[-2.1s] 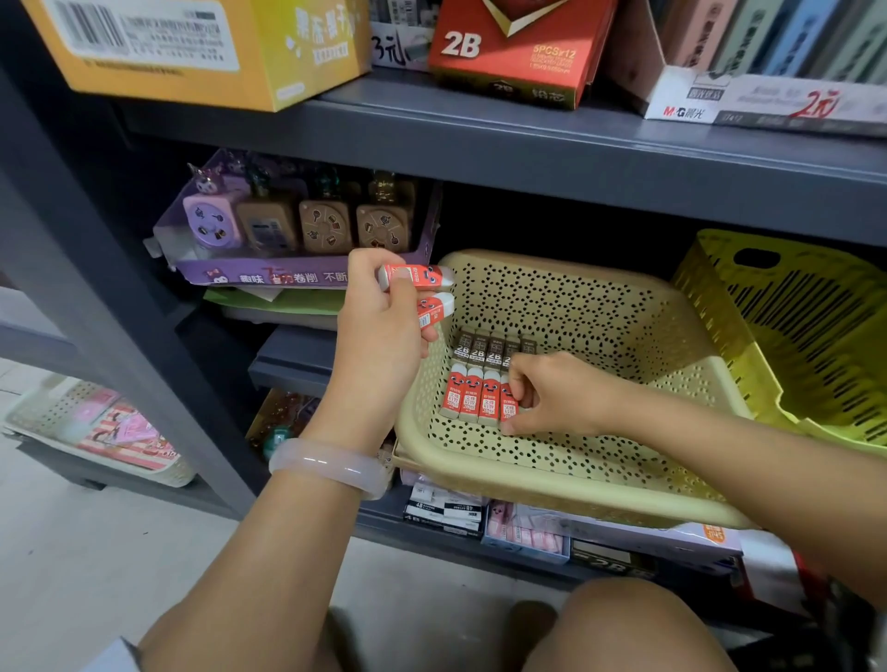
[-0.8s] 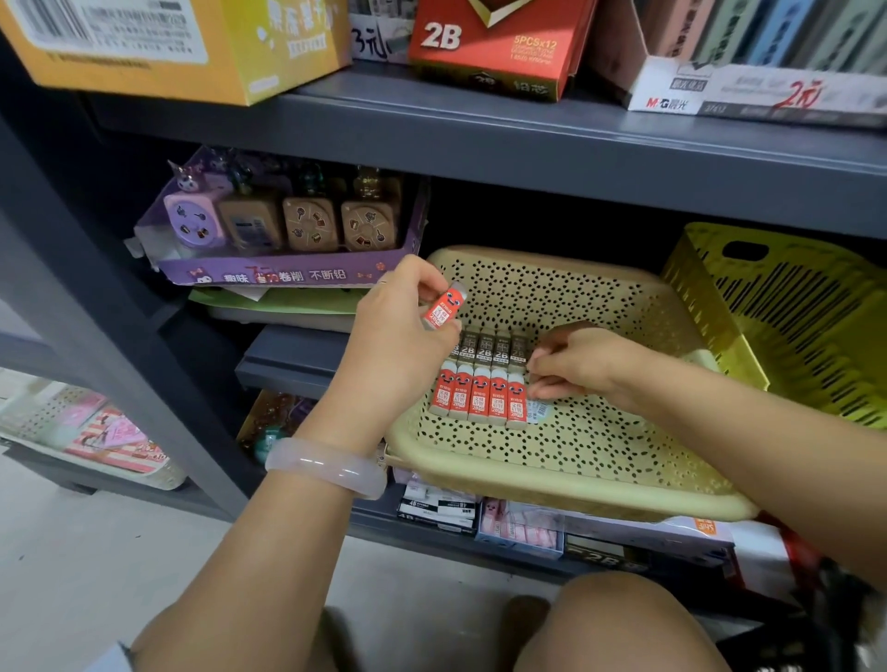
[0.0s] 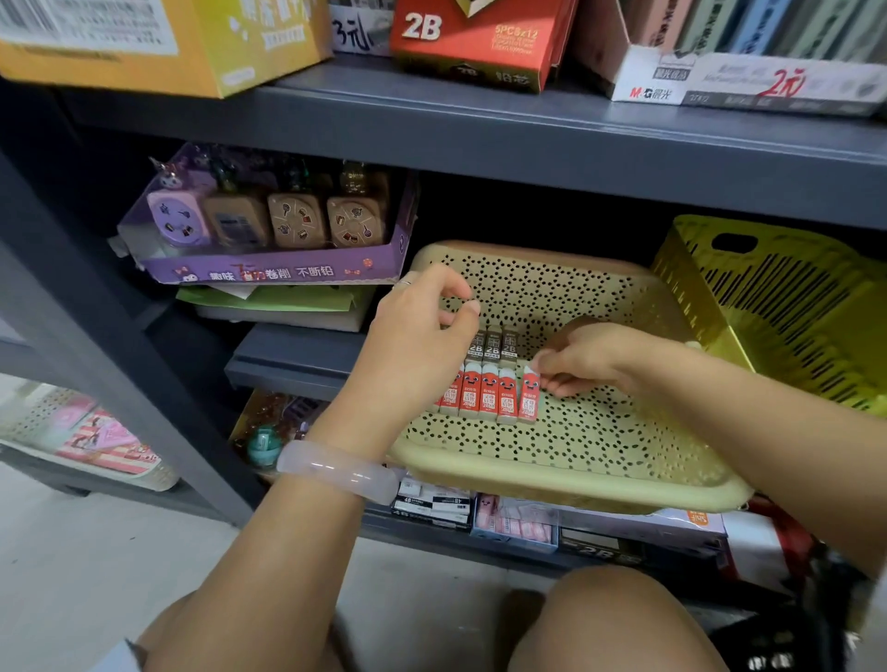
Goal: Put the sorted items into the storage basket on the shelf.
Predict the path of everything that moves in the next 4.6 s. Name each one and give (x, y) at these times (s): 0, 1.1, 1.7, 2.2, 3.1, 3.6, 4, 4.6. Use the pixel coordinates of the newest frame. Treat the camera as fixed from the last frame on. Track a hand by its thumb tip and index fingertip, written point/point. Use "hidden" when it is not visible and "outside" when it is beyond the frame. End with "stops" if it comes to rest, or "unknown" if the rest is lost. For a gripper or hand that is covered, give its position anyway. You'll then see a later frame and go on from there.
left hand: (473, 295)/(478, 296) (468, 294)/(476, 295) (466, 293)/(480, 293) (656, 410)/(701, 405) outside outside outside/(676, 620) (688, 670)/(633, 651)
right hand: (527, 365)/(531, 382) (507, 341)/(504, 327) (503, 335)/(510, 332) (659, 377)/(627, 379) (792, 579)/(783, 601) (766, 649)/outside outside/(697, 667) outside/(710, 658)

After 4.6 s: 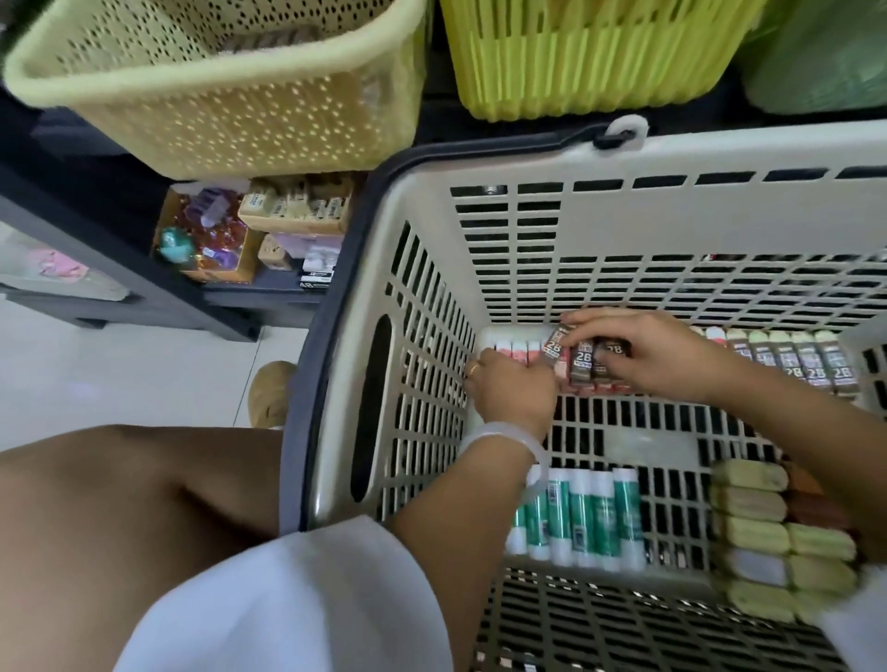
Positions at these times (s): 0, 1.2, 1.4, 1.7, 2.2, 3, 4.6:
bunch of red and dark erasers: (561, 360) (595, 362) (591, 364) (591, 366) (596, 367) (424, 163) outside
left hand: (536, 357)/(499, 355) (588, 344)/(552, 346) (590, 349)/(577, 352) (585, 344)/(586, 346) (593, 339)/(603, 343) (572, 117)/(552, 108) outside
right hand: (594, 353)/(552, 341) (619, 333)/(582, 334) (608, 328)/(571, 328) (601, 327)/(566, 309) (616, 318)/(580, 299) (575, 97)/(498, 12) outside/(331, 7)

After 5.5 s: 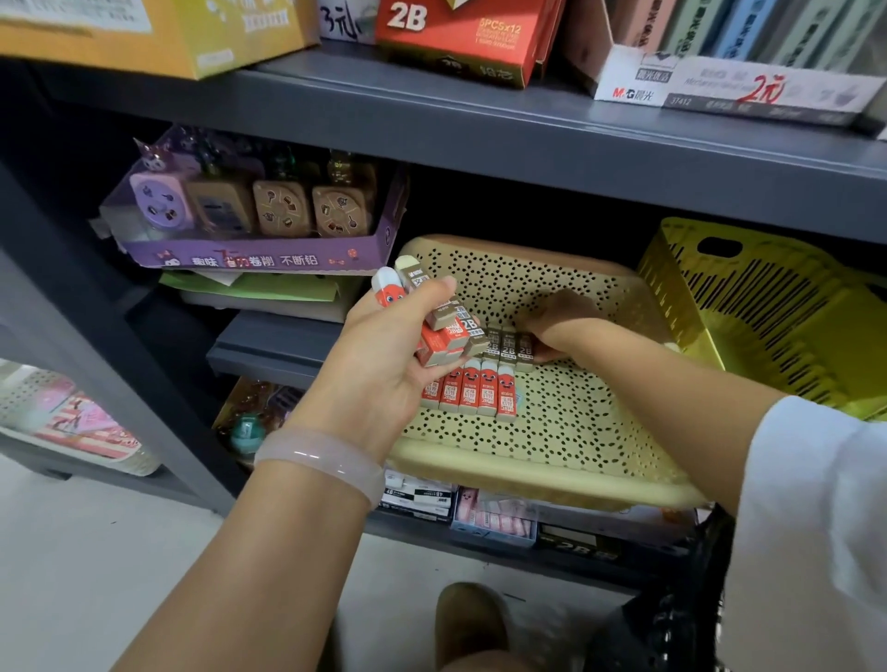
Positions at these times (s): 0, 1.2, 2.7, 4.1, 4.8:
dark 2B eraser: (525, 346) (515, 363) stops
dark 2B eraser: hidden (519, 301) (529, 365) stops
red eraser with white tip: hidden (470, 315) (485, 314) (523, 388) (522, 394)
left hand: (458, 279)/(444, 277) (472, 300)/(456, 295) (472, 305)/(464, 304) (460, 315)/(446, 307) (460, 316)/(446, 308)
right hand: (519, 316)/(531, 331) (508, 271)/(509, 264) (476, 291)/(478, 297) (500, 424)/(533, 400) (498, 424)/(534, 403)

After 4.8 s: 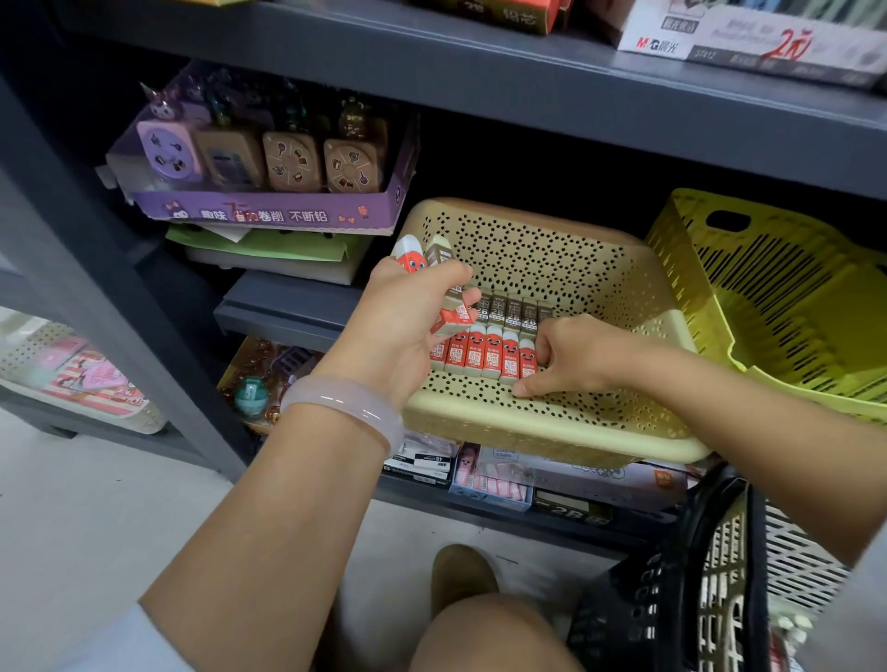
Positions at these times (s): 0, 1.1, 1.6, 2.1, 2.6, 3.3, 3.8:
bunch of red and dark erasers: (437, 281) (444, 280) (450, 289) (450, 291) (457, 294) (457, 290) (446, 273)
red eraser with white tip: hidden (532, 308) (546, 364) stops
dark 2B eraser: (445, 266) (456, 262) (460, 280) (459, 279) (496, 272) (563, 325) hidden
red eraser with white tip: hidden hidden hidden hidden (468, 312) (468, 306) (490, 304)
left hand: (470, 275)/(455, 268) (483, 261)/(474, 266) (469, 256)/(466, 263) (465, 278)/(461, 274) (496, 286)/(483, 282) (488, 281)/(479, 274) (480, 270)/(477, 273)
right hand: (502, 386)/(537, 368) (526, 287)/(525, 298) (535, 352)/(542, 349) (524, 387)/(540, 359) (501, 265)/(489, 267) (564, 312)/(564, 319) (476, 276)/(453, 278)

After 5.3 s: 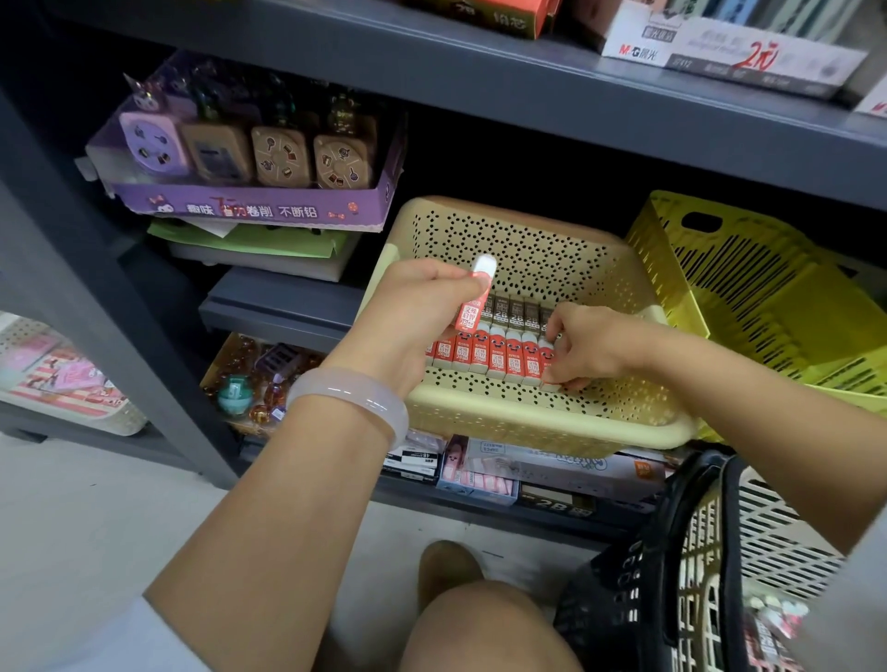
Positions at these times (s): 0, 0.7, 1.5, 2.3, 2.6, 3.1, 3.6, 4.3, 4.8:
red eraser with white tip: (475, 294) (502, 295) (567, 365) stops
bunch of mostly red erasers: hidden hidden hidden outside outside (772, 636) (754, 624) (750, 616) (788, 630)
left hand: (488, 275)/(483, 279) (488, 301)/(480, 282) (480, 282)/(494, 291) (860, 638)/(850, 663) (778, 628)/(745, 616) (729, 628)/(720, 652) (730, 591)/(688, 596) (749, 599)/(716, 596) (781, 601)/(777, 609)
right hand: (539, 378)/(542, 344) (497, 272)/(498, 273) (559, 391)/(555, 344) (825, 494)/(802, 489) (781, 624)/(764, 617) (754, 638)/(731, 577) (778, 664)/(750, 598) (785, 645)/(754, 592) (808, 609)/(773, 589)

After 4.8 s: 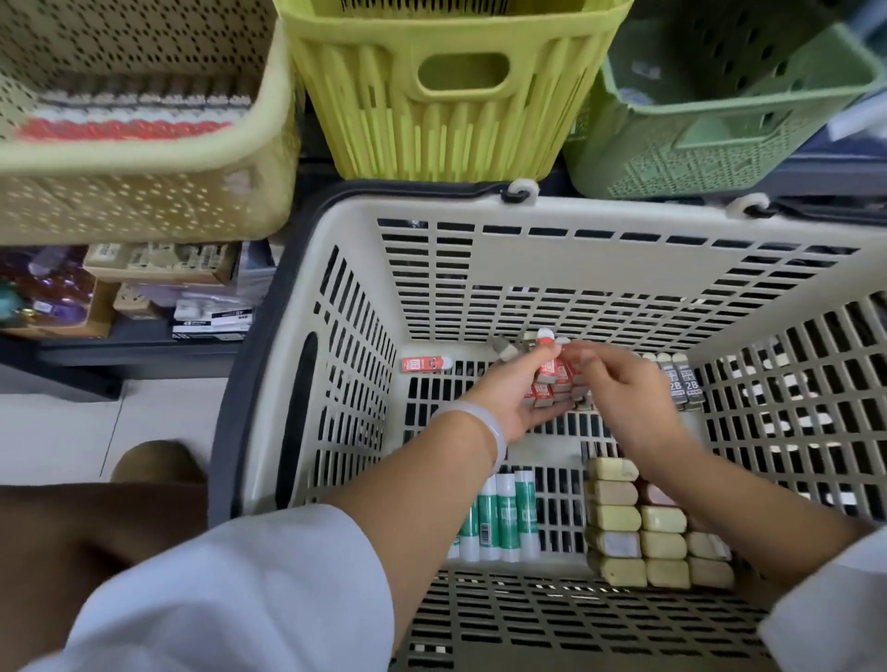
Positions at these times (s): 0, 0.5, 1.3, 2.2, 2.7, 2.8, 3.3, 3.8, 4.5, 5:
bunch of mostly red erasers: (549, 371) (407, 294) hidden outside outside outside outside outside outside outside
red eraser with white tip: hidden (498, 277) outside outside stops
red eraser with white tip: hidden hidden outside outside (65, 112) (68, 128) (43, 128) outside stops
red eraser with white tip: hidden hidden hidden hidden hidden hidden hidden outside (95, 129) outside
left hand: (566, 350)/(568, 360) (466, 259)/(487, 243) outside outside outside outside outside outside outside outside
right hand: (583, 349)/(560, 342) (478, 232)/(452, 194) outside outside (57, 81)/(93, 104) (62, 91)/(100, 114) (55, 92)/(57, 92) outside (82, 97)/(111, 101) outside

